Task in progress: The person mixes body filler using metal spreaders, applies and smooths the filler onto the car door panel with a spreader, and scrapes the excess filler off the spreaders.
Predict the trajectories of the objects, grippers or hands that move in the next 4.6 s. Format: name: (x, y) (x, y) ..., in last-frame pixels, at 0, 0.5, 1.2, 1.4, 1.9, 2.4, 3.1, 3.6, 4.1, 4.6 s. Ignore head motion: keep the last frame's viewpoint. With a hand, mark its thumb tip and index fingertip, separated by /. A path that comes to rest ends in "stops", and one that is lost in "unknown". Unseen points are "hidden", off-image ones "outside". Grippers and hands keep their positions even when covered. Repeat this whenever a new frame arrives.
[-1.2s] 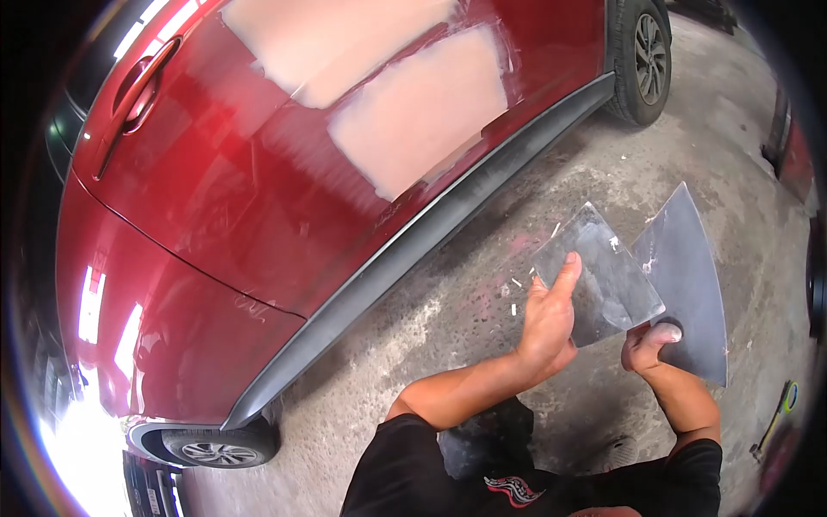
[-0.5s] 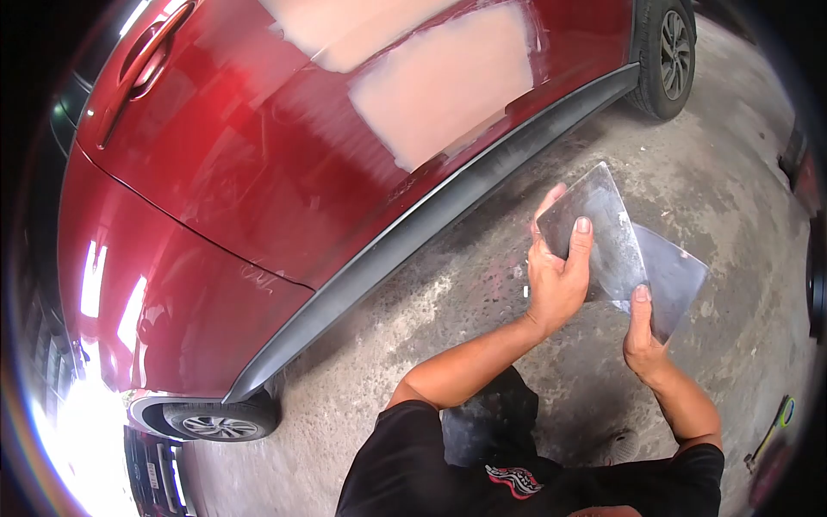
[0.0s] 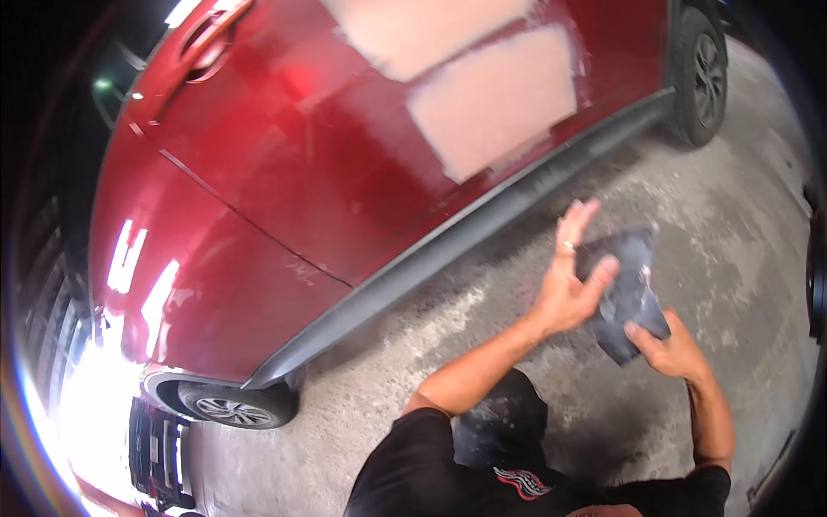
shiny metal spreader: (618, 258) (577, 227) (637, 311) (578, 240) (595, 251) (597, 243) (592, 234) (595, 243) (623, 290) (585, 276)
dull grey metal spreader: (632, 323) (631, 281) (695, 221) (669, 309) (587, 326) (625, 266) (624, 259) (672, 218) (647, 230) (616, 288)
left hand: (614, 265)/(592, 208) (545, 250)/(536, 204) (640, 309)/(648, 268) (569, 223)/(570, 212) (563, 223)/(612, 229) (602, 242)/(606, 228) (588, 242)/(619, 242) (590, 230)/(575, 204) (632, 255)/(635, 260) (601, 249)/(614, 253)
right hand: (637, 328)/(640, 337) (641, 317)/(638, 287) (700, 239)/(699, 221) (663, 311)/(673, 268) (591, 352)/(585, 307) (642, 289)/(651, 248) (619, 282)/(628, 240) (683, 229)/(682, 198) (661, 213)/(649, 221) (622, 268)/(625, 240)

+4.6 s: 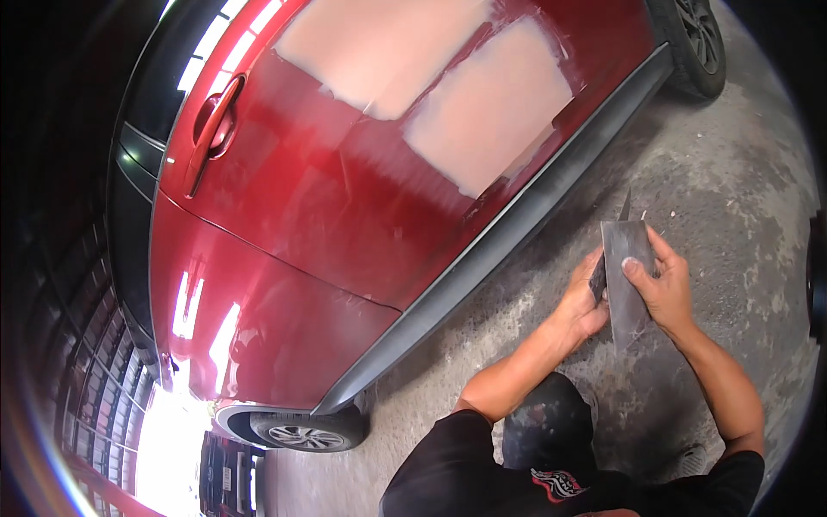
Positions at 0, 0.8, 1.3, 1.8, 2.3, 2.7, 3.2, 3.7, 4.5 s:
shiny metal spreader: (600, 271) (626, 281) (579, 235) (600, 255) (571, 220) (633, 283) (650, 301) (612, 274) (569, 231)
dull grey metal spreader: (629, 279) (696, 257) (711, 266) (696, 298) (658, 285) (666, 248) (711, 266) (710, 266) (676, 301)
left hand: (609, 241)/(627, 242) (623, 261)/(628, 243) (573, 227)/(572, 217) (592, 241)/(588, 224) (554, 228)/(562, 216) (635, 275)/(645, 270) (648, 276)/(656, 259) (597, 256)/(604, 234) (553, 225)/(548, 211)
right hand: (628, 258)/(634, 226) (709, 256)/(708, 228) (702, 277)/(706, 265) (702, 303)/(681, 288) (661, 318)/(641, 293) (687, 282)/(668, 243) (717, 232)/(721, 207) (704, 253)/(708, 205) (678, 287)/(682, 249)

